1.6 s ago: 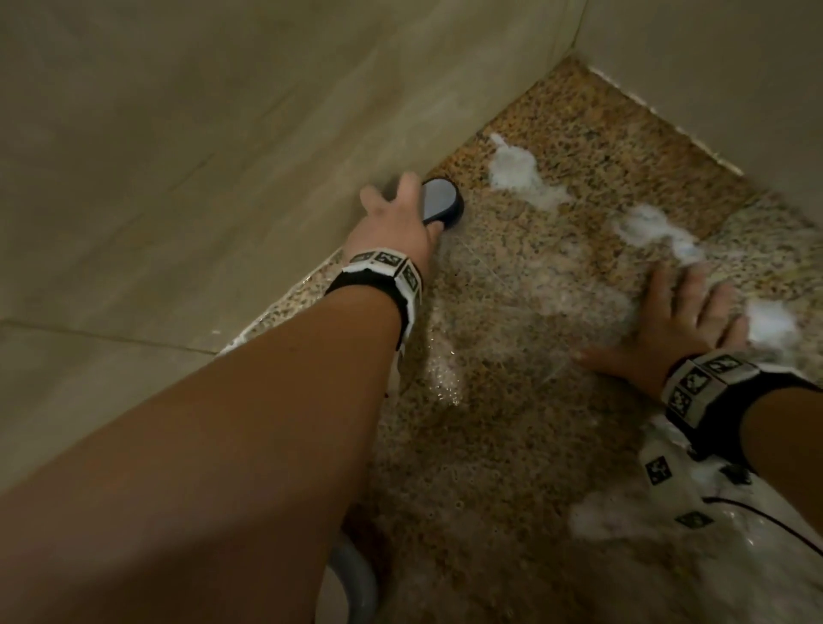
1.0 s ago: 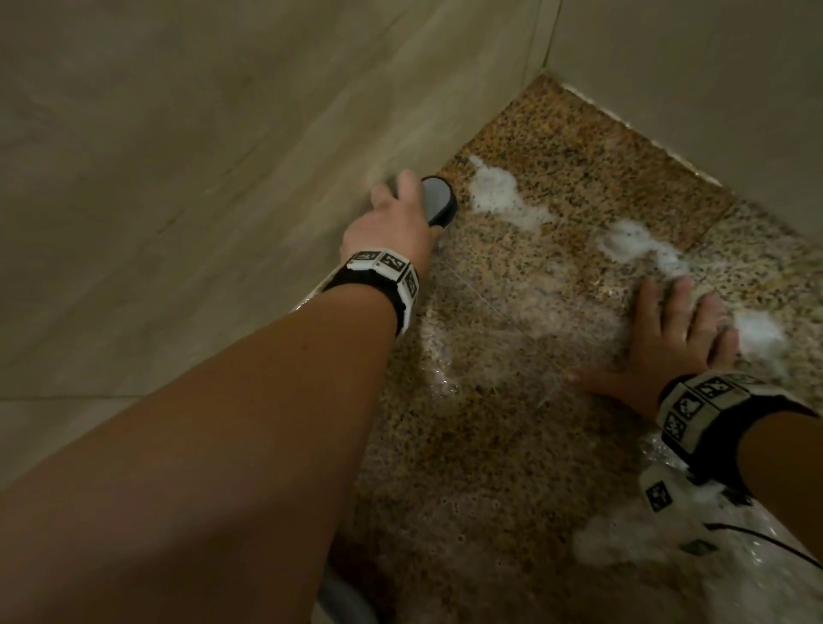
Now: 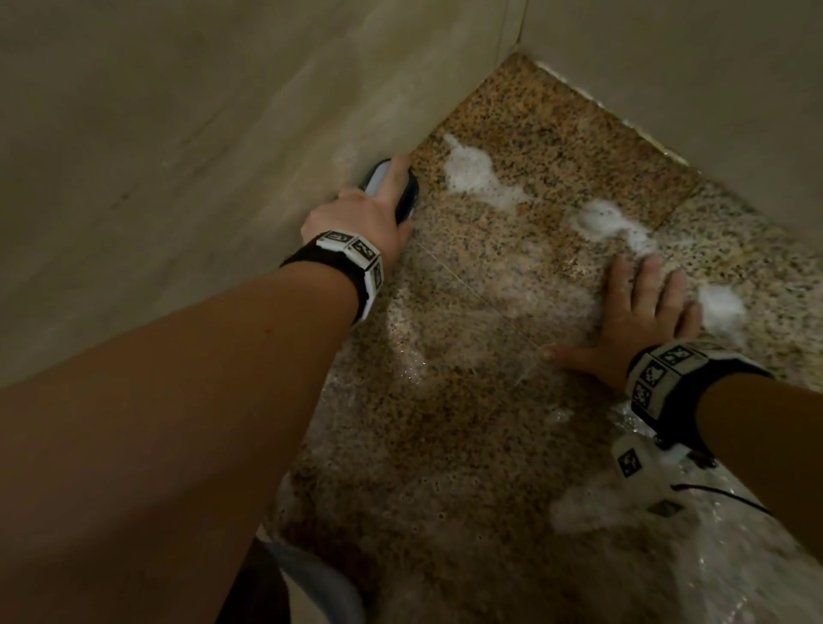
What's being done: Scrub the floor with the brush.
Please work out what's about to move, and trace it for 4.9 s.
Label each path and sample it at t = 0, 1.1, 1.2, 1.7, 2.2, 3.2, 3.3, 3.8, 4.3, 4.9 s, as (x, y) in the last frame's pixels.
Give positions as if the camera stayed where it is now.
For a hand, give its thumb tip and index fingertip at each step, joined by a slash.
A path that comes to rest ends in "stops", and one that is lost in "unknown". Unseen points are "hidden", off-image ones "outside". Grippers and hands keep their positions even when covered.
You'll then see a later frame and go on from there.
dark blue scrub brush with grey top: (388, 192) (272, 313) (262, 322) (354, 229) (389, 193) (298, 327) (338, 338) (436, 352) (612, 373) outside
left hand: (414, 218)/(401, 152) (294, 335)/(260, 273) (286, 343)/(251, 281) (370, 251)/(356, 185) (400, 220)/(384, 154) (337, 353)/(275, 291) (372, 371)/(313, 301) (461, 385)/(415, 323) (636, 410)/(604, 321) outside
right hand: (536, 349)/(622, 258) (401, 384)/(476, 270) (404, 386)/(475, 271) (400, 382)/(473, 272) (402, 379)/(474, 271) (404, 387)/(471, 271) (403, 388)/(472, 272) (558, 358)/(589, 286) outside outside

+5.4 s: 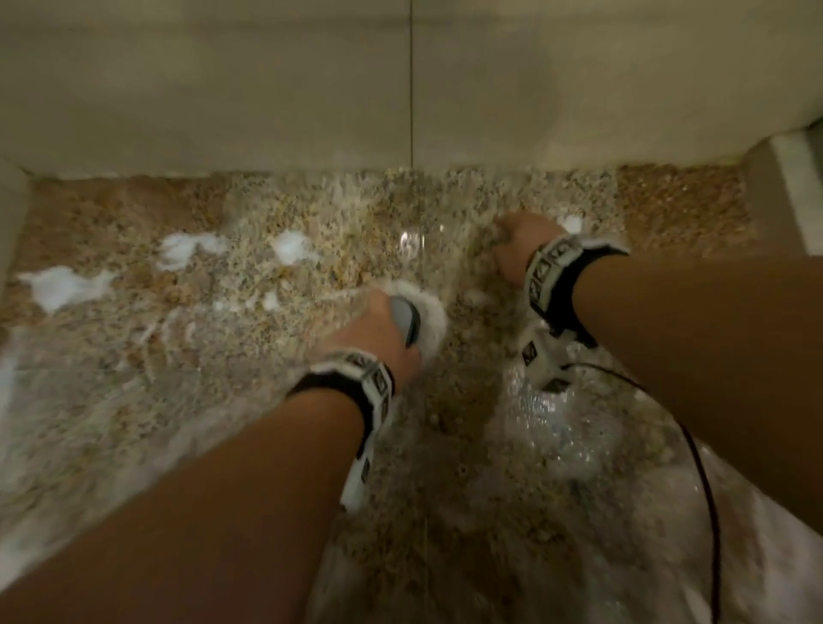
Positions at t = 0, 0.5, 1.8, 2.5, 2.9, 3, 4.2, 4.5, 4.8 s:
dark blue scrub brush with grey top: (403, 323) (566, 338) (696, 420) (766, 582) (723, 327) (731, 328) (775, 306) (781, 305) (799, 391)
left hand: (417, 339)/(376, 288) (575, 360)/(550, 308) (693, 446)/(702, 375) (749, 594)/(745, 544) (715, 351)/(715, 281) (724, 353)/(723, 285) (768, 334)/(763, 264) (776, 335)/(767, 267) (778, 415)/(789, 362)
right hand: (509, 241)/(505, 216) (704, 331)/(716, 312) outside/(819, 616) outside (689, 526)/(775, 548) (673, 508)/(788, 540) (673, 508)/(795, 543) (676, 511)/(796, 545) (674, 515)/(794, 543)

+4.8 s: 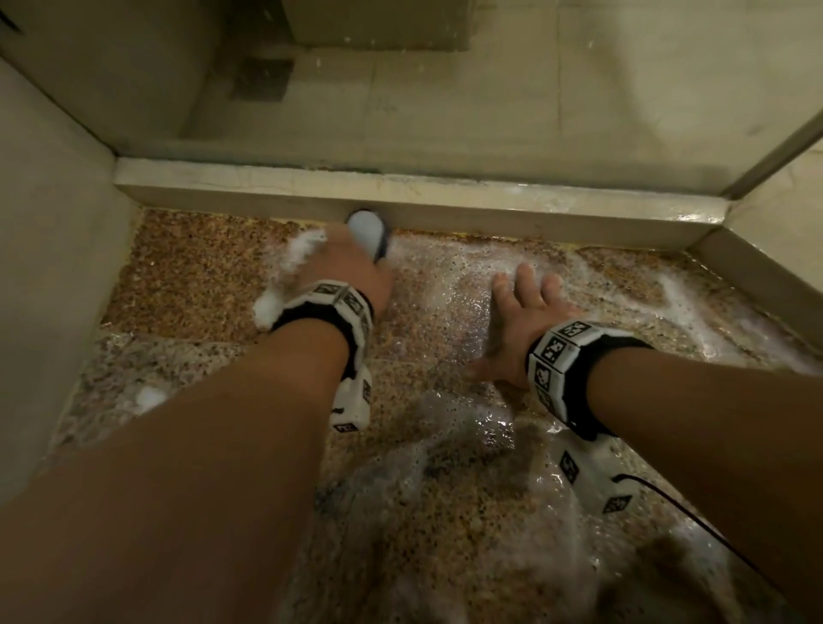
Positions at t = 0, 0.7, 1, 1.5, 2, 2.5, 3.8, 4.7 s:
dark blue scrub brush with grey top: (366, 235) (493, 244) (456, 240) (519, 249) (534, 249) (326, 248) (316, 290) (295, 311)
left hand: (385, 258)/(342, 233) (496, 272)/(463, 234) (469, 265)/(436, 227) (527, 273)/(492, 233) (538, 271)/(503, 234) (346, 261)/(276, 245) (339, 299)/(292, 307) (315, 317)/(272, 321)
right hand: (468, 373)/(498, 273) (523, 357)/(512, 285) (525, 356)/(514, 286) (522, 357)/(517, 283) (565, 371)/(542, 305) (559, 353)/(551, 305) (376, 310)/(338, 255) (374, 334)/(340, 255)

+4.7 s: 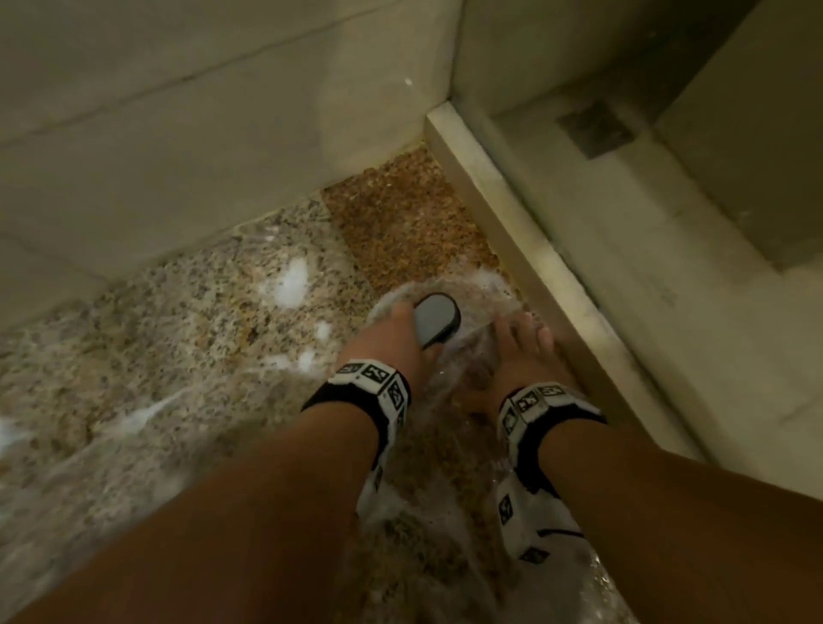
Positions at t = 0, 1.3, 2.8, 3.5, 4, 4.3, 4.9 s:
dark blue scrub brush with grey top: (432, 322) (480, 254) (420, 162) (479, 270) (399, 156) (413, 153) (396, 161)
left hand: (439, 343)/(411, 309) (492, 271)/(449, 244) (435, 181)/(386, 146) (468, 284)/(460, 248) (407, 183)/(371, 147) (401, 181)/(435, 122) (388, 187)/(400, 125)
right hand: (459, 395)/(500, 315) (457, 401)/(504, 312) (450, 401)/(508, 310) (450, 393)/(511, 309) (449, 391)/(514, 309) (447, 392)/(509, 309) (444, 387)/(511, 307)

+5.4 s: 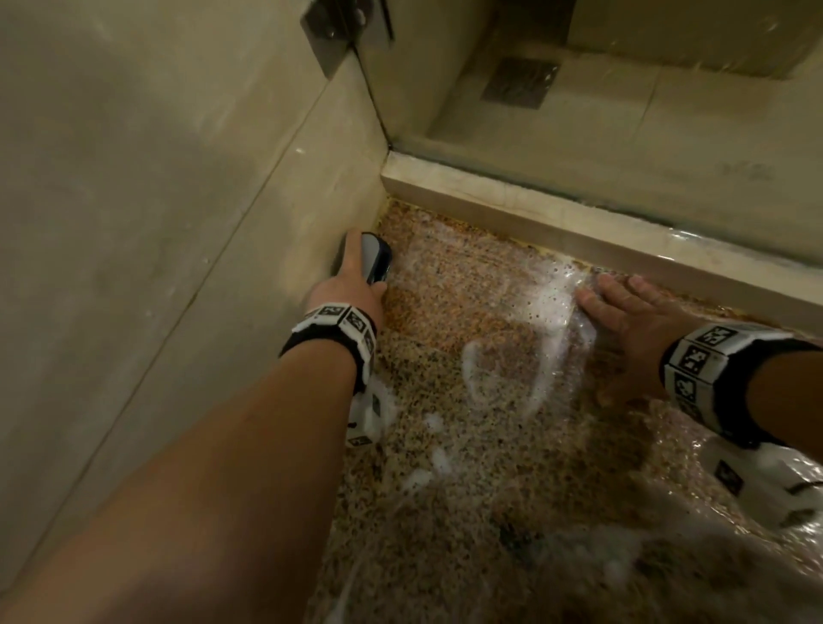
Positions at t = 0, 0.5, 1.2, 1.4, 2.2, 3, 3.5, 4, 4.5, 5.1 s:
dark blue scrub brush with grey top: (368, 259) (393, 211) (567, 274) (451, 240) (544, 267) (584, 331) (481, 247) (454, 259) (626, 317) (438, 274)
left hand: (369, 287)/(361, 235) (405, 234)/(377, 180) (572, 302)/(557, 230) (465, 263)/(426, 205) (547, 290)/(516, 252) (599, 362)/(551, 342) (498, 274)/(439, 246) (473, 286)/(418, 255) (637, 347)/(583, 306) (459, 301)/(402, 279)
right hand: (591, 400)/(584, 282) (593, 402)/(582, 284) (592, 398)/(584, 286) (594, 401)/(583, 286) (595, 399)/(582, 288) (584, 397)/(569, 313) (604, 387)/(581, 285) (610, 403)/(598, 268) (623, 398)/(668, 264) (604, 407)/(595, 283)

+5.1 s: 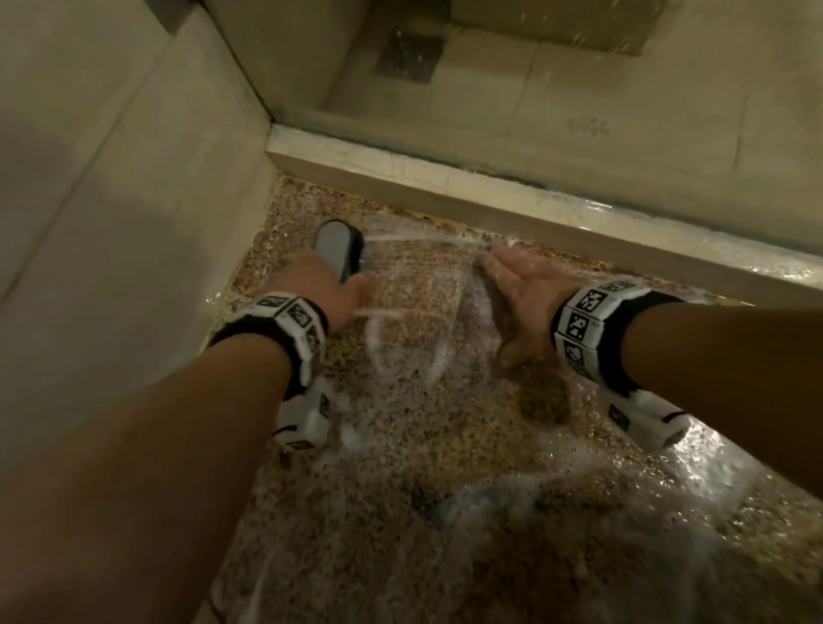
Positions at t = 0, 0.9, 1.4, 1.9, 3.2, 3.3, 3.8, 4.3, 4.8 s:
dark blue scrub brush with grey top: (336, 251) (446, 354) (227, 303) (342, 241) (477, 243) (478, 242) (476, 240) (476, 240) (427, 232)
left hand: (358, 276)/(301, 259) (445, 385)/(406, 351) (256, 323)/(190, 326) (369, 259)/(312, 250) (489, 268)/(438, 255) (494, 267)/(444, 254) (492, 262)/(440, 243) (491, 258)/(441, 242) (445, 251)/(397, 250)
right hand: (498, 364)/(484, 247) (480, 369)/(478, 259) (475, 370)/(481, 256) (478, 371)/(480, 252) (480, 366)/(484, 262) (481, 366)/(486, 270) (494, 365)/(490, 283) (496, 368)/(491, 284) (510, 357)/(490, 285)

